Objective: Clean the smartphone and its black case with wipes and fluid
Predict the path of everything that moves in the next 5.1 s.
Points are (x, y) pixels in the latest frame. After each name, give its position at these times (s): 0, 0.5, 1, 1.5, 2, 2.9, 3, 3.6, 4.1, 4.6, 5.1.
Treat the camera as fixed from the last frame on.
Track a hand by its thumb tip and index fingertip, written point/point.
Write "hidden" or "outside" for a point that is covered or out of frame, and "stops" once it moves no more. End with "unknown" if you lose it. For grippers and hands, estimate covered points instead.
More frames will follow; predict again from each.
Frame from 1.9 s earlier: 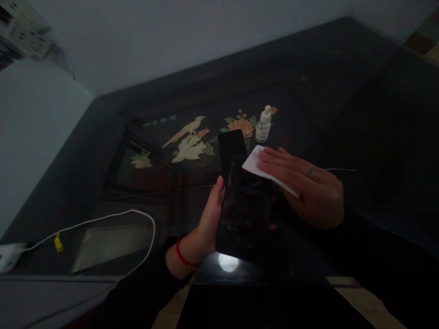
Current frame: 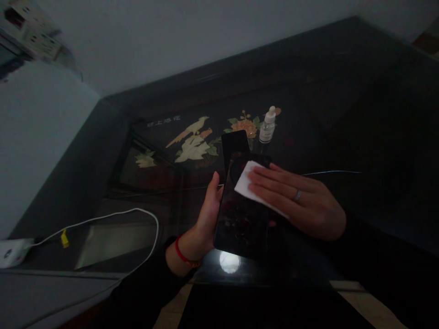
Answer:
white wipe: (251, 183) (247, 181) (245, 185) (255, 170) (245, 183) (241, 183) (246, 174) (243, 178) (249, 177) (299, 155) (266, 178)
right hand: (271, 201)/(250, 187) (264, 200)/(244, 186) (261, 203)/(241, 191) (272, 187)/(253, 175) (266, 193)/(247, 182) (261, 193)/(240, 181) (263, 190)/(241, 177) (262, 190)/(241, 177) (268, 195)/(245, 184) (310, 159)/(296, 138) (278, 199)/(262, 180)

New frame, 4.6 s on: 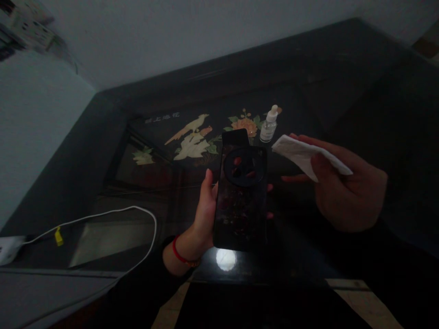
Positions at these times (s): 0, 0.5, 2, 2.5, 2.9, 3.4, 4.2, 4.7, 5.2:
black phone case: (241, 198) (243, 199) (230, 183) (228, 185) (227, 182) (202, 175) (197, 159) stops
black smartphone: (235, 138) (235, 138) (235, 138) (235, 138) (235, 138) (235, 138) (245, 161) (235, 163) (249, 175)
white wipe: (304, 154) (270, 177) (299, 159) (299, 161) (299, 161) (301, 159) (286, 164) (267, 165) (297, 141)
left hand: (211, 170)/(253, 165) (216, 171)/(248, 168) (197, 165)/(243, 159) (196, 164)/(242, 156) (199, 162)/(235, 153) (203, 152)/(188, 135) (232, 149)/(223, 133) (235, 149)/(231, 138) (233, 163)/(235, 147)
right hand: (314, 158)/(302, 137) (281, 199)/(267, 179) (304, 153)/(296, 149) (304, 152)/(295, 151) (305, 153)/(296, 152) (311, 151)/(301, 151) (287, 151)/(278, 151) (265, 155)/(258, 155) (298, 134)/(295, 133)

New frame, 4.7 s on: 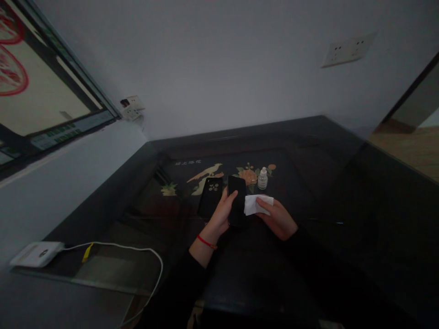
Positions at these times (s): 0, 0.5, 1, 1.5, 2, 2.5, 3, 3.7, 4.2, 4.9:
black smartphone: (237, 200) (243, 205) (251, 211) (247, 208) (245, 206) (245, 203) (245, 201) (245, 210) (245, 206) (244, 206)
white wipe: (257, 204) (272, 191) (268, 191) (239, 201) (246, 189) (232, 222) (238, 212) (236, 236) (238, 224) (240, 227)
left hand: (237, 191)/(235, 184) (235, 200)/(238, 191) (240, 208)/(246, 197) (233, 204)/(247, 201) (230, 200)/(244, 198) (225, 197)/(242, 199) (226, 197)/(243, 197) (232, 201)/(243, 198) stops
right hand: (254, 197)/(251, 197) (271, 187)/(271, 186) (268, 197)/(260, 190) (246, 204)/(237, 203) (245, 203)/(235, 200) (240, 224)/(234, 222) (243, 222)/(235, 218) (244, 237)/(237, 234) (243, 231)/(238, 232) (248, 229)/(243, 231)

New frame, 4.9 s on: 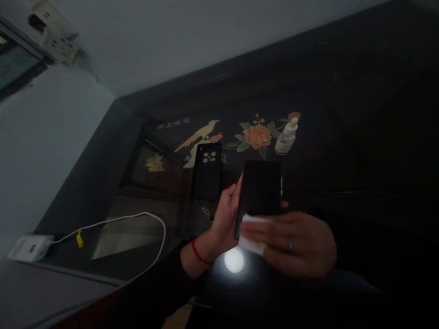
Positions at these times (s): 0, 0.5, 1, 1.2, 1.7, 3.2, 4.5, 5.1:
black smartphone: (261, 201) (255, 202) (252, 198) (252, 203) (255, 206) (257, 209) (259, 203) (261, 202)
white wipe: (254, 235) (264, 208) (255, 239) (277, 181) (273, 188) (262, 201) (276, 174) (261, 213)
left hand: (237, 185)/(252, 173) (233, 185)/(249, 174) (232, 182)/(253, 174) (231, 185)/(247, 173) (230, 187)/(243, 174) (235, 189)/(247, 173) stops
right hand: (268, 242)/(260, 242) (271, 242)/(260, 241) (271, 244)/(259, 246) (279, 196)/(271, 190) (276, 214)/(265, 209) (274, 210)/(258, 208) (277, 196)/(262, 189) (274, 222)/(260, 220)

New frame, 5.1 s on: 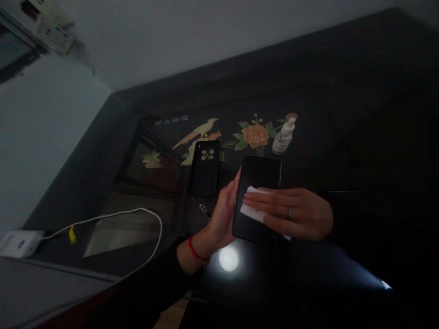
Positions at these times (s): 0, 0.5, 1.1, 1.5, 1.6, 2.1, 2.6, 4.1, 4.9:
black smartphone: (258, 198) (253, 192) (244, 187) (242, 188) (243, 190) (249, 200) (250, 203) (259, 197) (265, 212)
white wipe: (258, 207) (253, 216) (244, 226) (273, 198) (267, 209) (270, 207) (264, 232) (287, 161) (263, 172)
left hand: (235, 181)/(247, 167) (231, 180)/(244, 168) (224, 177)/(240, 162) (223, 178)/(243, 165) (225, 179)/(246, 166) (228, 180)/(254, 170) (231, 182)/(256, 176) (238, 187)/(240, 164) (224, 183)/(262, 177)
right hand: (270, 216)/(257, 214) (259, 240)/(244, 234) (258, 253)/(245, 246) (281, 224)/(262, 218) (276, 235)/(257, 227) (280, 223)/(260, 214) (277, 243)/(255, 234) (291, 174)/(269, 161) (268, 194)/(250, 182)

